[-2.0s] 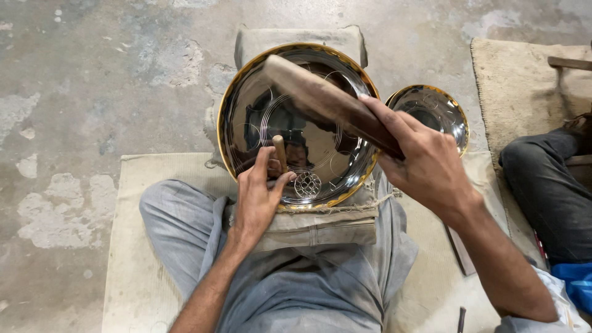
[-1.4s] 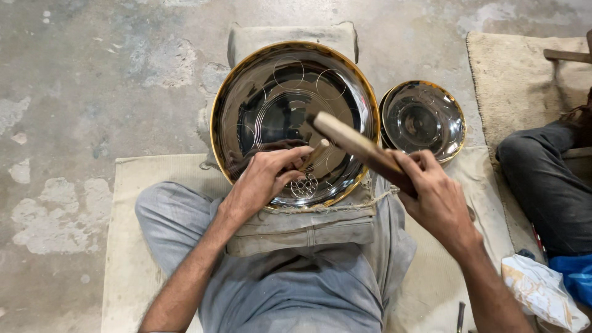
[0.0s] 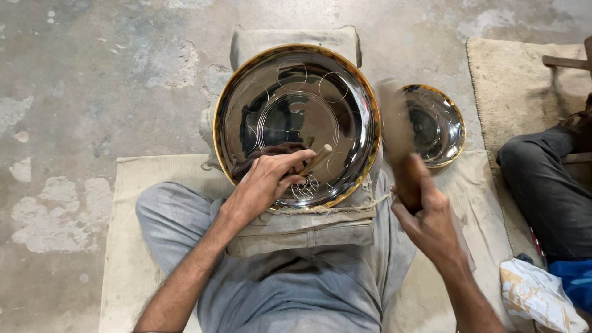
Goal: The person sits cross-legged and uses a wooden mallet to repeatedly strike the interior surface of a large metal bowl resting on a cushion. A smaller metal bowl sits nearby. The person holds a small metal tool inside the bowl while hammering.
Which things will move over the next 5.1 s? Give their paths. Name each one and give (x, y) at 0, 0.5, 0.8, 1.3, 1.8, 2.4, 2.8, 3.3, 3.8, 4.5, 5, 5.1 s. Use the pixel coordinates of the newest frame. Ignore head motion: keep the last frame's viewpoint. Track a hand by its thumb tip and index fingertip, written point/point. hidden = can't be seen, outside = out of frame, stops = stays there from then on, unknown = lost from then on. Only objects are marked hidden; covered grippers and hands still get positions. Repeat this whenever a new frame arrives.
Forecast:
wooden mallet: (402, 157) (405, 171) (394, 208) (370, 232) (390, 219) (382, 171) (371, 157) (371, 149) (381, 153) (378, 159) (376, 154) (382, 151)
small metal chisel: (314, 162) (319, 164) (324, 174) (322, 189) (324, 181) (302, 165) (298, 160) (279, 161) (302, 157) (305, 160) stops
left hand: (304, 182)/(313, 149) (302, 183)/(316, 153) (303, 186)/(326, 161) (298, 187)/(328, 179) (297, 182)/(322, 169) (298, 181)/(307, 151) (293, 180)/(294, 149) (288, 180)/(274, 153) (298, 180)/(300, 148) (297, 181)/(302, 149) stops
right hand: (394, 199)/(414, 148) (395, 207)/(415, 161) (380, 242)/(395, 204) (360, 267)/(378, 241) (373, 247)/(396, 223) (398, 197)/(393, 159) (392, 183)/(374, 146) (384, 165)/(356, 134) (404, 184)/(389, 135) (405, 190)/(398, 147) (398, 186)/(398, 142) (392, 194)/(397, 143)

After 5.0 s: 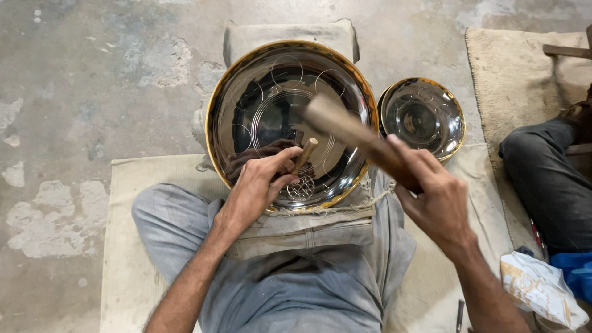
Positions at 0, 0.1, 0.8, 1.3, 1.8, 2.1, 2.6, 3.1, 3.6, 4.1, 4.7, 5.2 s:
wooden mallet: (375, 150) (380, 147) (398, 161) (395, 198) (366, 225) (388, 200) (380, 162) (375, 147) (354, 126) (358, 117) (352, 128) (362, 121)
small metal chisel: (302, 157) (305, 157) (308, 161) (317, 171) (318, 186) (300, 160) (303, 157) (298, 158) (285, 157) (282, 158) (290, 155) (293, 157)
left hand: (296, 179)/(301, 148) (297, 180)/(302, 147) (300, 184)/(306, 153) (296, 187)/(314, 161) (295, 190)/(315, 179) (296, 184)/(299, 153) (295, 182)/(299, 150) (295, 181)/(296, 150) (291, 181)/(282, 155) (291, 181)/(280, 150) (295, 180)/(286, 151) (294, 180)/(290, 150)
right hand: (397, 182)/(396, 138) (391, 190)/(395, 138) (386, 198)/(403, 150) (385, 231)/(400, 188) (376, 266)/(384, 223) (388, 245)/(402, 199) (400, 198)/(395, 153) (396, 174)/(388, 131) (386, 156)/(369, 107) (388, 152)/(377, 99) (375, 158)/(365, 111) (388, 165)/(379, 114)

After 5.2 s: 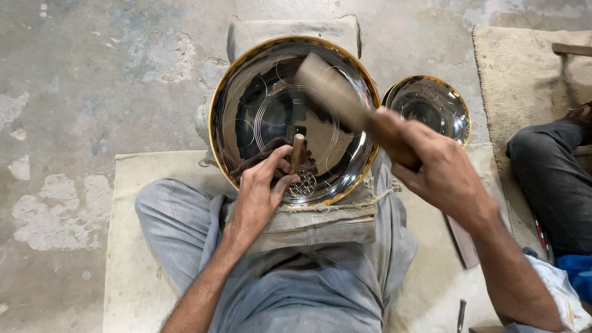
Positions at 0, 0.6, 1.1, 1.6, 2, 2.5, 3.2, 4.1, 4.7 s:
wooden mallet: (365, 118) (376, 146) (375, 161) (406, 208) (387, 206) (382, 193) (375, 181) (349, 106) (385, 170)
small metal chisel: (296, 154) (299, 153) (309, 160) (326, 182) (307, 161) (317, 170) (306, 166) (277, 156) (304, 159)
left hand: (297, 178)/(293, 147) (300, 178)/(296, 147) (302, 183)/(306, 150) (297, 192)/(320, 173) (295, 187)/(304, 156) (297, 187)/(315, 161) (293, 185)/(304, 154) (286, 178)/(276, 154) (297, 184)/(303, 151)
right hand: (392, 163)/(383, 112) (397, 171)/(378, 129) (393, 198)/(392, 150) (391, 233)/(417, 197) (389, 247)/(401, 199) (385, 233)/(395, 186) (396, 215)/(389, 170) (377, 153)/(369, 94) (400, 196)/(387, 149)

